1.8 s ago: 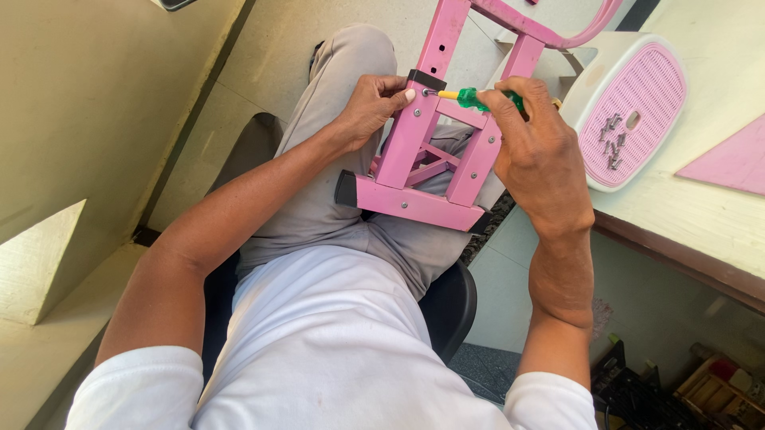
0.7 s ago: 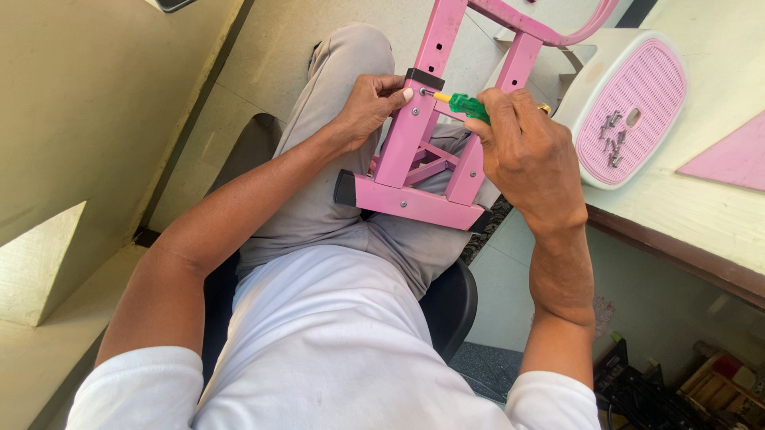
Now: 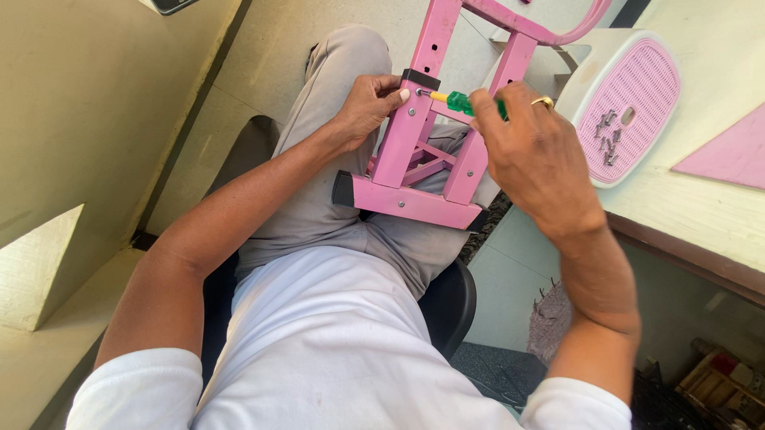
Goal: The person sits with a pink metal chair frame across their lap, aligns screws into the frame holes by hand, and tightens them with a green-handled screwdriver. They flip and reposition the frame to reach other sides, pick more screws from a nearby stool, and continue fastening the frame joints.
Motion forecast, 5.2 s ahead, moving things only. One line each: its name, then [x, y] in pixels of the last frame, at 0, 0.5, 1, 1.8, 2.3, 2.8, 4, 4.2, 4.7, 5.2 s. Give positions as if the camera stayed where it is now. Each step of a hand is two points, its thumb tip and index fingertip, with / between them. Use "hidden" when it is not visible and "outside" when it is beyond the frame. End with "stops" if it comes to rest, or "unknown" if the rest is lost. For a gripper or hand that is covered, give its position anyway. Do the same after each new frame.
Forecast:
green-handled screwdriver: [464, 103] [461, 104] [456, 105] [461, 102] [455, 113] [465, 106] [459, 108] [463, 105] [461, 109] [482, 111]
right hand: [472, 123]/[487, 101] [464, 111]/[503, 122] [457, 123]/[475, 108] [463, 103]/[493, 109] [454, 127]/[481, 124] [464, 116]/[493, 108] [471, 129]/[480, 98] [468, 115]/[486, 95] [455, 123]/[484, 101] [468, 121]/[497, 109]

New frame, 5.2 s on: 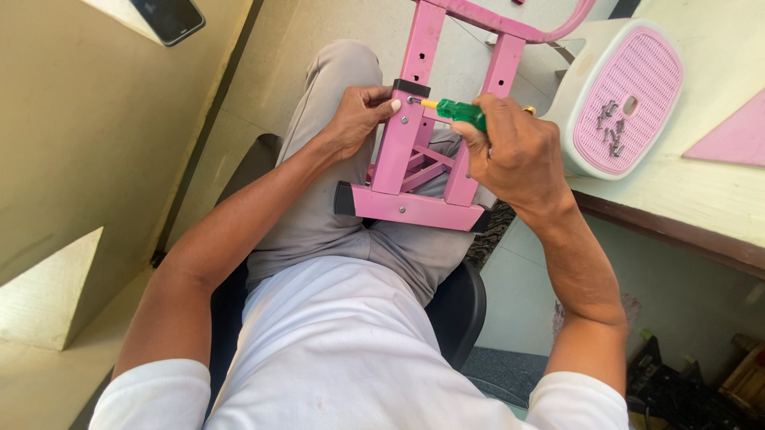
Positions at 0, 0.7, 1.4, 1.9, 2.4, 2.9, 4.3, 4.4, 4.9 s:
pink metal chair frame: [440, 124] [431, 126] [443, 132] [443, 131] [440, 132] [460, 102] [539, 13] [539, 3] [376, 108]
green-handled screwdriver: [457, 111] [735, 104] [655, 132] [652, 130] [711, 137] stops
small silver screw: [411, 100] [396, 100] [407, 109] [408, 108] [404, 107] [423, 67] hidden hidden hidden
left hand: [401, 104]/[408, 98] [386, 98]/[393, 97] [400, 107]/[408, 109] [401, 107]/[408, 108] [398, 108]/[404, 106] [408, 65]/[418, 57] outside outside [356, 114]/[333, 94]
right hand: [452, 122]/[480, 108] [728, 128]/[735, 123] [614, 153]/[628, 153] [602, 149]/[622, 150] [549, 137]/[548, 131] [515, 118]/[500, 106] [529, 14]/outside [504, 72]/outside [543, 25]/[550, 29]

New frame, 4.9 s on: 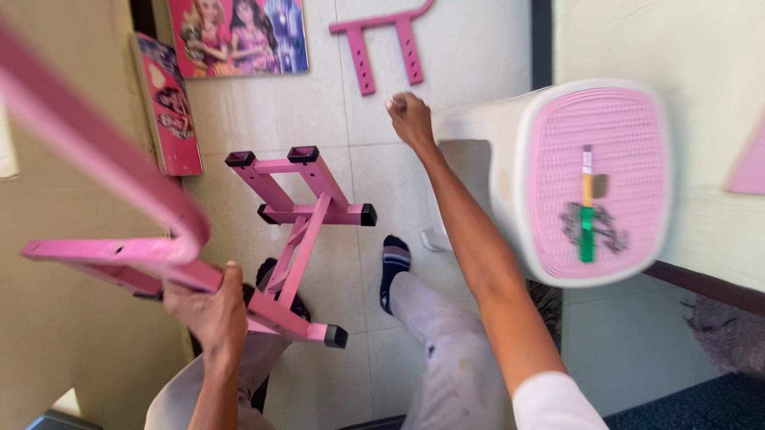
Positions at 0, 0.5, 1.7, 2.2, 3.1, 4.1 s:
pink metal chair frame: [245, 251] [257, 347] [280, 288] [345, 257] [325, 251] [334, 266]
curved pink two-pronged seat support: [385, 30] [385, 30] [404, 155] [454, 263] [395, 237] [331, 199]
left hand: [228, 265]/[202, 262] [116, 412]/[144, 409] [142, 245]/[130, 224] [281, 105]/[279, 107] [292, 155]/[286, 156] [304, 183]/[304, 186]
right hand: [387, 101]/[397, 99] [409, 57]/[418, 36] [445, 191]/[444, 180] [449, 255]/[467, 243] [387, 281]/[398, 273] [389, 286]/[392, 257]

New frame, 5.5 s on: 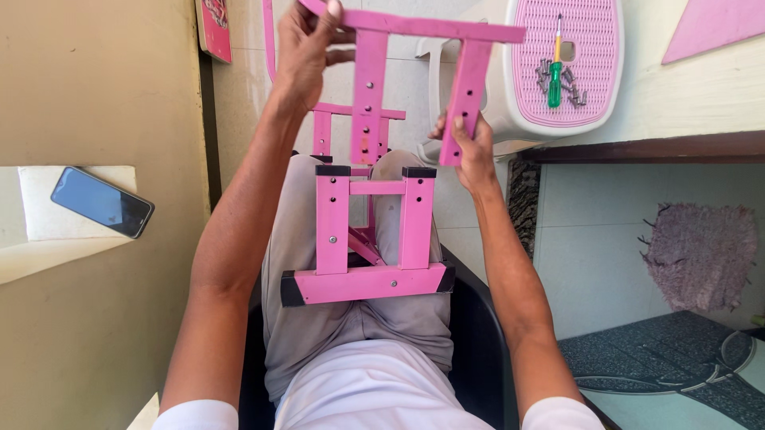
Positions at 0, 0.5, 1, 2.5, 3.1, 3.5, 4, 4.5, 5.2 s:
curved pink two-pronged seat support: [412, 38] [376, 46] [375, 51] [370, 68] stops
left hand: [335, 5]/[342, 13] [299, 14]/[306, 22] [302, 13]/[310, 24] [337, 76]/[338, 79] [343, 76]/[339, 77] [343, 79]/[341, 80] [339, 83]/[338, 86] [339, 85]/[338, 86] [335, 81]/[337, 93]
right hand: [453, 118]/[444, 111] [422, 114]/[409, 119] [420, 120]/[405, 126] [419, 136]/[404, 136] [425, 113]/[407, 120] stops

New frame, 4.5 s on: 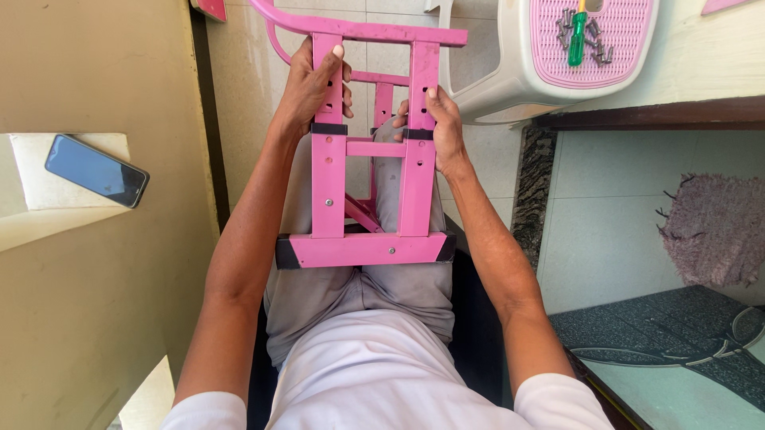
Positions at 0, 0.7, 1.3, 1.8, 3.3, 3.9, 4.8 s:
pink metal chair frame: [372, 191] [371, 191] [357, 177] [352, 166] [358, 164] [358, 163] [357, 170]
curved pink two-pronged seat support: [373, 37] [375, 32] [337, 23] [338, 13] [348, 12] [348, 18] [342, 37]
left hand: [339, 48]/[338, 49] [335, 44]/[338, 57] [311, 95]/[311, 107] [310, 86]/[311, 97] [319, 83]/[319, 95] [317, 88]/[322, 98] [369, 164]/[364, 149]
right hand: [432, 88]/[410, 96] [434, 83]/[410, 90] [400, 76]/[382, 76] [394, 79]/[381, 84] [556, 40]/[562, 29] [557, 45]/[564, 39] [392, 163]/[388, 159]

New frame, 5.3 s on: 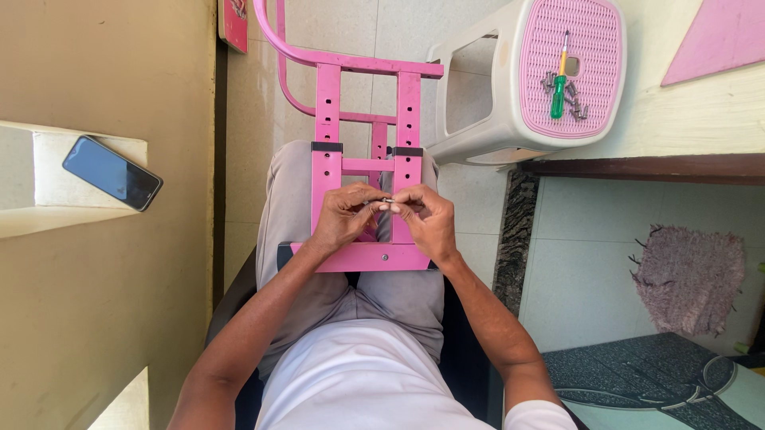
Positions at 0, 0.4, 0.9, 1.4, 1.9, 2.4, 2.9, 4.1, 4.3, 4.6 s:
curved pink two-pronged seat support: [365, 68] [365, 68] [365, 68] [365, 68] [365, 68] [365, 68] [365, 68] [355, 58] [360, 56] [366, 52]
small silver screw: [387, 201] [392, 204] [392, 202] [392, 203] [395, 203] [394, 202] [393, 201] [397, 46] [378, 44] [377, 40]
left hand: [383, 204]/[389, 195] [387, 207]/[393, 199] [388, 204]/[393, 196] [389, 206]/[394, 198] [388, 205]/[393, 197] [385, 203]/[391, 194] [385, 200]/[390, 194] [339, 271]/[348, 276] [343, 273]/[350, 279] [349, 271]/[354, 279]
right hand: [393, 205]/[395, 199] [401, 209]/[395, 204] [398, 208]/[396, 202] [395, 211]/[396, 203] [395, 211]/[399, 201] [399, 206]/[394, 203] [401, 204]/[397, 195] [396, 24]/[404, 43] [377, 22]/[385, 50] [373, 26]/[381, 51]

